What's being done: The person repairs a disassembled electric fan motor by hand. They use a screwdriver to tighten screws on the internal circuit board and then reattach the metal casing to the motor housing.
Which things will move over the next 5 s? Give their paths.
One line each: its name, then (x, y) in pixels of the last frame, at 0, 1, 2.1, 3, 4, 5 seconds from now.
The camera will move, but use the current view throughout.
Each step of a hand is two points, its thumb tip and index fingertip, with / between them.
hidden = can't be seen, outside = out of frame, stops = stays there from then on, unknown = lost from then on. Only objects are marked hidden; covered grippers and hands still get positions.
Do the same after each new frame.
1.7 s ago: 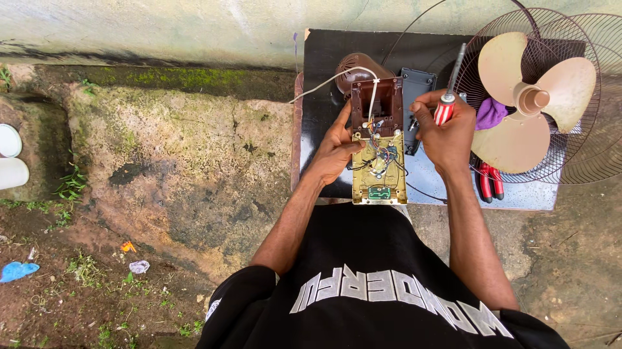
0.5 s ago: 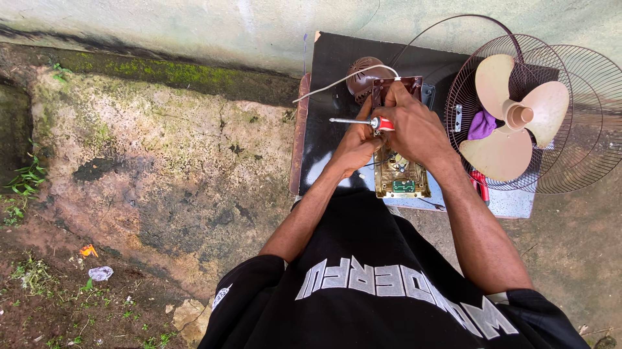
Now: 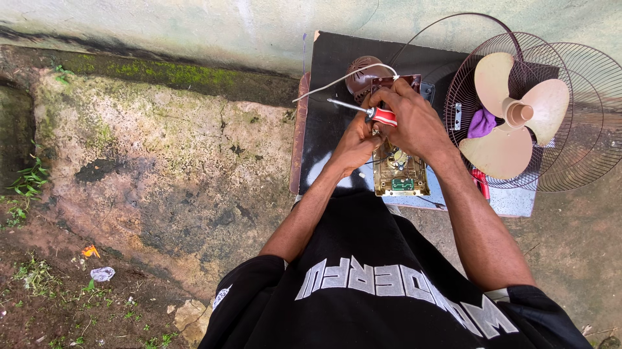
red and white screwdriver: (374, 113) (409, 121) (386, 125) (395, 131) (398, 124) (412, 122)
right hand: (382, 130)/(377, 106) (415, 121)/(424, 95) (390, 116)/(394, 75) (392, 117)/(394, 89) (380, 123)/(395, 93) (391, 127)/(417, 106)

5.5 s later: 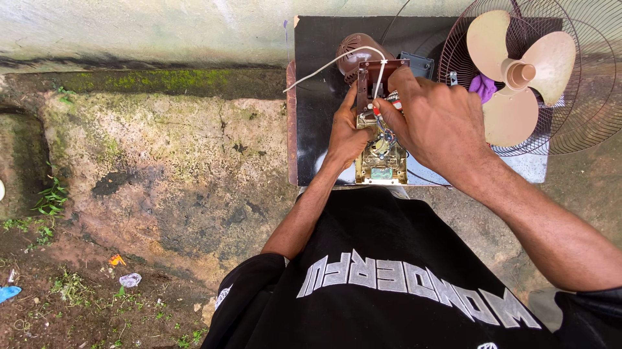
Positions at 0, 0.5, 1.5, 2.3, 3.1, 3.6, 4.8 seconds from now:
brown fan motor with base housing: (379, 122) (373, 112) (358, 106) (353, 112) (355, 114) (354, 114) (359, 112)
red and white screwdriver: (387, 104) (532, 27) (467, 115) (500, 106) stops
left hand: (374, 131)/(361, 78) (365, 115)/(358, 80) (349, 90)/(340, 69) (346, 98)/(336, 74) (348, 97)/(339, 76) (346, 99)/(338, 75) (344, 87)/(347, 72)
right hand: (381, 106)/(404, 86) (482, 81)/(492, 60) (424, 146)/(437, 137) (405, 126)/(409, 119) (421, 127)/(414, 124) stops

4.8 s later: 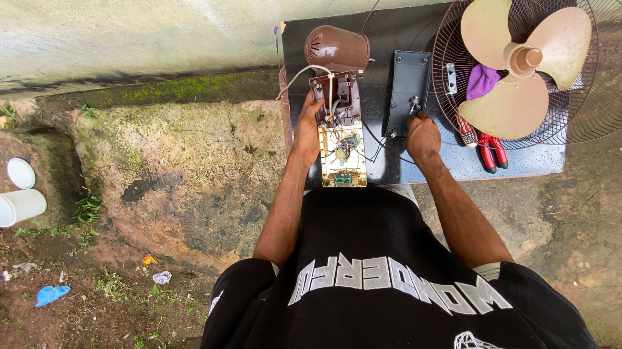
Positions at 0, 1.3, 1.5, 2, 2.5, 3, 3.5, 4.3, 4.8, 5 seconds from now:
left hand: (319, 101)/(324, 83) (314, 96)/(321, 85) (314, 95)/(320, 83) (317, 96)/(323, 87) (314, 97)/(315, 93) (314, 96)/(316, 93) (320, 97)/(321, 87) (325, 97)/(325, 75) (324, 107)/(306, 76) (325, 109)/(307, 80)
right hand: (419, 121)/(414, 123) (418, 122)/(420, 123) (402, 117)/(404, 116) (382, 91)/(379, 88) (381, 85)/(378, 78) (385, 91)/(381, 78) (376, 83)/(383, 82) (368, 113)/(362, 101) (377, 104)/(366, 103) (399, 119)/(399, 112)

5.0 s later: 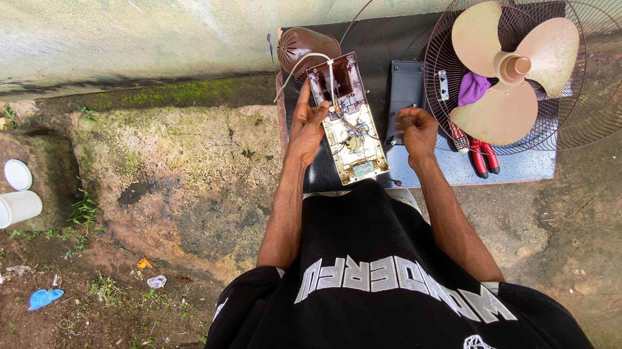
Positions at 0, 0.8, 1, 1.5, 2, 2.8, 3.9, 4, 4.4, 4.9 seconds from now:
brown fan motor with base housing: (345, 112) (332, 112) stops
dark grey base cover: (405, 98) (405, 98) (405, 98) (405, 98) (405, 98) (405, 98) (409, 103) (407, 101) (413, 88) (396, 96)
metal bolt with black knob: (419, 105) (419, 105) (419, 105) (415, 119) (413, 120) (365, 108) (369, 114) stops
left hand: (328, 108)/(310, 80) (316, 108)/(301, 78) (317, 111)/(303, 82) (315, 111)/(302, 83) (316, 113)/(302, 85) (316, 109)/(305, 88) stops
right hand: (401, 119)/(400, 112) (412, 131)/(431, 111) (412, 125)/(427, 97) (410, 124)/(417, 114) (406, 124)/(415, 117) (364, 112)/(366, 102) (412, 125)/(420, 115) (409, 123)/(415, 113) (410, 120)/(413, 97) (381, 133)/(411, 92)

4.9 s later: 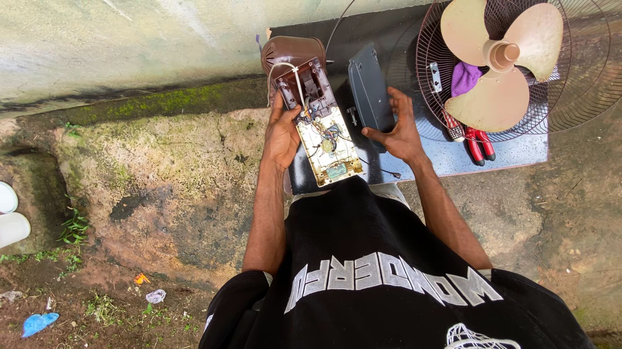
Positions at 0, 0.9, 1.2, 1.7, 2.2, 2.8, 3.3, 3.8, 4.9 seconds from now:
brown fan motor with base housing: (315, 114) (318, 113) (324, 112) (299, 94) (305, 106) (307, 108) (309, 111) (313, 113) (322, 112)
dark grey base cover: (371, 95) (405, 69) (353, 83) (319, 103) (325, 105) (327, 108) (326, 109) (327, 114) (330, 115)
left hand: (298, 110)/(287, 85) (287, 99)/(289, 84) (286, 95)/(296, 80) (282, 95)/(298, 77) (293, 98)/(297, 79) (286, 99)/(299, 80) (294, 99)/(302, 81) (310, 103)/(301, 85) (308, 97)/(299, 82)
right hand: (362, 131)/(390, 89) (435, 92)/(389, 77) (353, 119)/(380, 73) (317, 147)/(350, 95) (324, 148)/(353, 97) (326, 150)/(357, 101) (326, 152)/(354, 103) (326, 154)/(356, 112) (356, 123)/(357, 110)

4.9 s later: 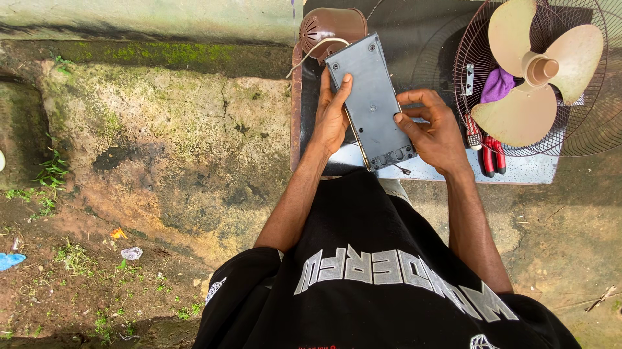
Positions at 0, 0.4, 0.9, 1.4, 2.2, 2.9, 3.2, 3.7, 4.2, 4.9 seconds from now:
brown fan motor with base housing: (358, 97) (361, 96) (360, 95) (359, 95) (360, 88) (360, 88) (360, 88) (359, 89) (339, 83) (347, 50)
dark grey base cover: (370, 102) (370, 100) (371, 99) (367, 101) (351, 101) (366, 99) (365, 97) (366, 100) (339, 91) (330, 51)
left hand: (347, 78)/(335, 59) (350, 77)/(334, 57) (350, 79)/(330, 57) (357, 84)/(332, 58) (348, 75)/(329, 53) (361, 84)/(331, 61) (361, 80)/(330, 54) (363, 80)/(337, 53) (338, 65)/(322, 39) (325, 8)/(330, 12)
right hand: (395, 116)/(398, 102) (394, 118)/(396, 103) (400, 127)/(399, 101) (399, 131)/(396, 103) (421, 122)/(417, 118) (390, 139)/(392, 114) (390, 136)/(391, 110) (385, 154)/(393, 113) (424, 137)/(425, 124) (348, 149)/(355, 147)

